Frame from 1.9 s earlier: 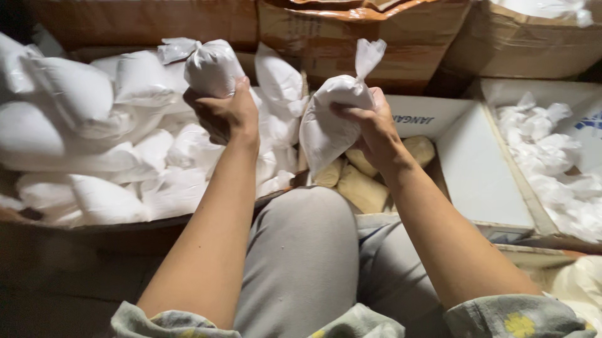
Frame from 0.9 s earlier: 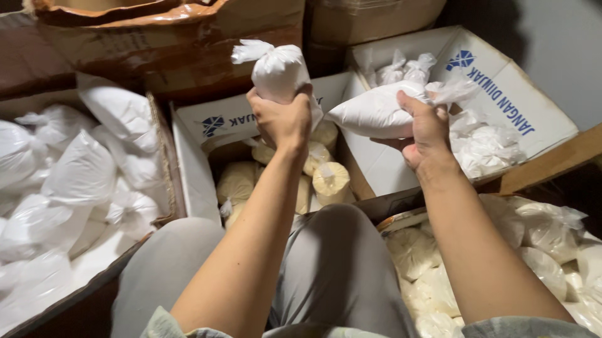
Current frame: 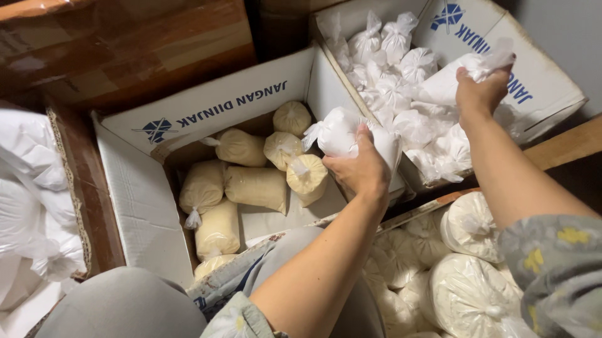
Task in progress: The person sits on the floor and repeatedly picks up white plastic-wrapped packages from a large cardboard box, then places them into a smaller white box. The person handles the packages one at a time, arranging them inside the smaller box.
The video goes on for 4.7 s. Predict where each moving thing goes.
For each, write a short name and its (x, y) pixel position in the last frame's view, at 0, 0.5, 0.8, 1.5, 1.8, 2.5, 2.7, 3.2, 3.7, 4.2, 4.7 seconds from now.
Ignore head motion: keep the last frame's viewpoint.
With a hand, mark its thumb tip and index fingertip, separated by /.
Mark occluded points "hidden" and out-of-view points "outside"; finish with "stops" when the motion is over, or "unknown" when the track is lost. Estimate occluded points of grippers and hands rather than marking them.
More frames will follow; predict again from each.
white knotted powder bag: (451, 83) (422, 77) (418, 74) (417, 65) stops
white knotted powder bag: (350, 136) (354, 131) (374, 124) (406, 125) (427, 135) (473, 82) (463, 97) (453, 113) (459, 113) (448, 118) (448, 109)
left hand: (362, 126)/(330, 151) (371, 125)/(337, 145) (395, 124)/(356, 133) (407, 119)/(387, 124) (401, 117)/(398, 121) (394, 119)/(400, 133) (393, 118)/(399, 134) (392, 122)/(398, 138) (396, 121)/(400, 138) (394, 122)/(399, 138) (395, 124)/(393, 133)
right hand: (459, 71)/(501, 55) (419, 100)/(439, 99) (417, 97)/(425, 101) (411, 118)/(394, 91) (425, 125)/(413, 90) (480, 71)/(526, 44) (461, 89)/(483, 67) (444, 101)/(461, 106) (449, 104)/(451, 110) (434, 108)/(434, 114) (427, 97)/(471, 72)

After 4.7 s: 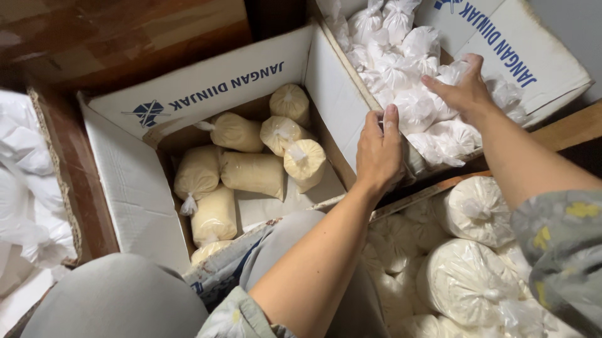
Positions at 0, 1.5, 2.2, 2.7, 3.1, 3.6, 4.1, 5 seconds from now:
plump white powder bag: hidden (22, 265) (22, 265) (6, 271) outside outside outside outside
left hand: (391, 110)/(388, 120) outside outside (4, 308)/outside (13, 303)/outside outside outside outside
right hand: (423, 83)/(468, 57) (113, 223)/(115, 188) (47, 259)/outside (32, 256)/(43, 244) outside outside (41, 174)/outside outside

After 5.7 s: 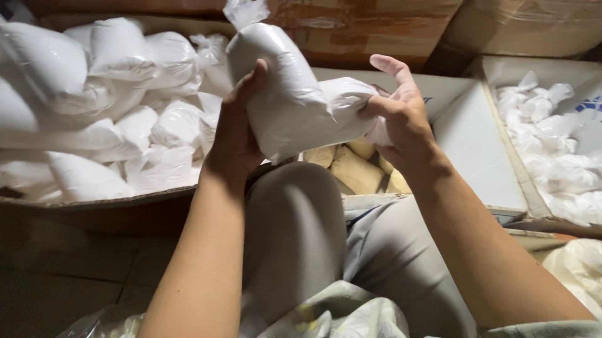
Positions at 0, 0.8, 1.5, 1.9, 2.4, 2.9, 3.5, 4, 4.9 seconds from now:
plump white powder bag: (280, 91) (432, 109) (430, 115) (430, 124) (431, 128) (437, 130) (458, 129) (526, 121) (566, 124)
white knotted powder bag: (343, 109) (481, 127) (486, 140) hidden hidden hidden (508, 161) (568, 184) (590, 178)
left hand: (257, 65)/(281, 67) (422, 97)/(432, 107) (427, 101)/(430, 107) (436, 111)/(436, 119) (437, 115)/(439, 120) (439, 116)/(446, 127) (455, 113)/(462, 128) (524, 89)/(534, 101) (562, 101)/(555, 115)
right hand: (366, 108)/(376, 60) (496, 129)/(497, 104) (502, 113)/(444, 128) (486, 142)/(450, 149) (474, 155)/(446, 158) (473, 163)/(449, 164) (521, 137)/(483, 143) (590, 140)/(527, 137) outside/(594, 167)

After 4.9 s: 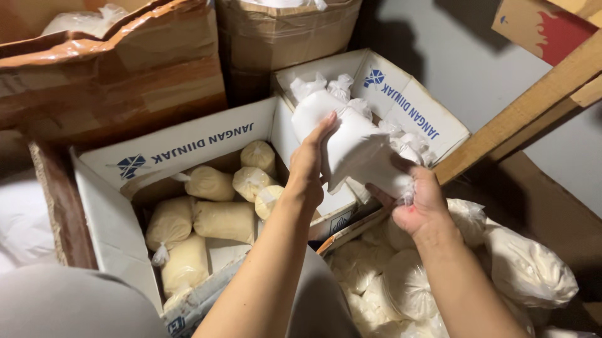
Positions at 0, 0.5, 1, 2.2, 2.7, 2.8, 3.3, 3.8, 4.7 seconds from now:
plump white powder bag: (340, 136) (341, 125) (334, 117) (337, 113) (339, 105) (343, 99) (421, 112) (412, 137) (402, 132)
white knotted powder bag: (386, 171) (407, 96) (427, 129) hidden hidden hidden hidden hidden hidden
left hand: (330, 115)/(342, 120) (343, 120)/(344, 131) (362, 128)/(357, 142) (366, 129)/(349, 145) (376, 137)/(355, 126) (377, 137)/(353, 121) (370, 141)/(351, 128) (365, 138)/(349, 127) (363, 133)/(353, 126)
right hand: (399, 159)/(392, 150) (412, 95)/(438, 78) (427, 115)/(440, 105) (391, 101)/(399, 92) (361, 132)/(362, 92) (374, 116)/(375, 82) (452, 111)/(459, 103) (435, 146)/(439, 141) (407, 110)/(403, 106)

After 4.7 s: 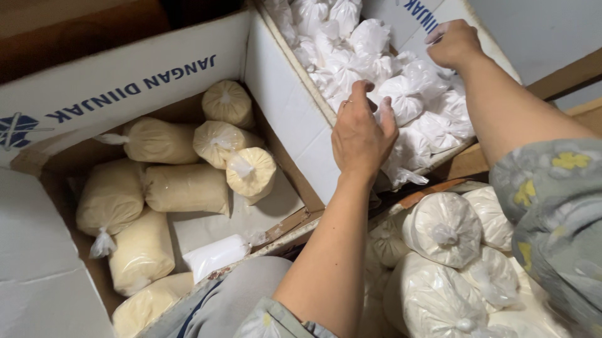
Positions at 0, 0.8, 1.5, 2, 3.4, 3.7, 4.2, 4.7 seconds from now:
plump white powder bag: (455, 105) (418, 74) (421, 48) (414, 60) (413, 66) (411, 65) (408, 69) hidden
left hand: (386, 102)/(371, 88) (391, 98)/(378, 102) (391, 102)/(380, 107) (393, 101)/(380, 107) (395, 96)/(382, 107) (393, 97)/(381, 108) (398, 96)/(379, 110) (382, 160)/(357, 139)
right hand: (435, 51)/(429, 44) (421, 79)/(422, 71) (443, 34)/(444, 32) (418, 56)/(429, 53) (409, 68)/(409, 80) (408, 69)/(412, 81) (414, 90)/(416, 86) (404, 135)/(411, 117)

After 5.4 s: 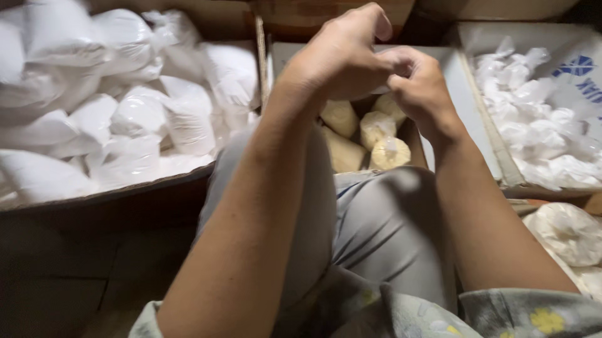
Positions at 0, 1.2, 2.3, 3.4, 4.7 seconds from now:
large white powder bag: (232, 77) (232, 77) (211, 73) (183, 63) (254, 73)
left hand: (404, 64)/(377, 34) (222, 143)/(217, 139) (227, 138)/(198, 122) (201, 87)/(160, 62) (158, 142)/(141, 128)
right hand: (385, 79)/(374, 59) (228, 136)/(209, 86) (217, 67)/(212, 41) (150, 32)/(165, 12) (292, 60)/(300, 28)

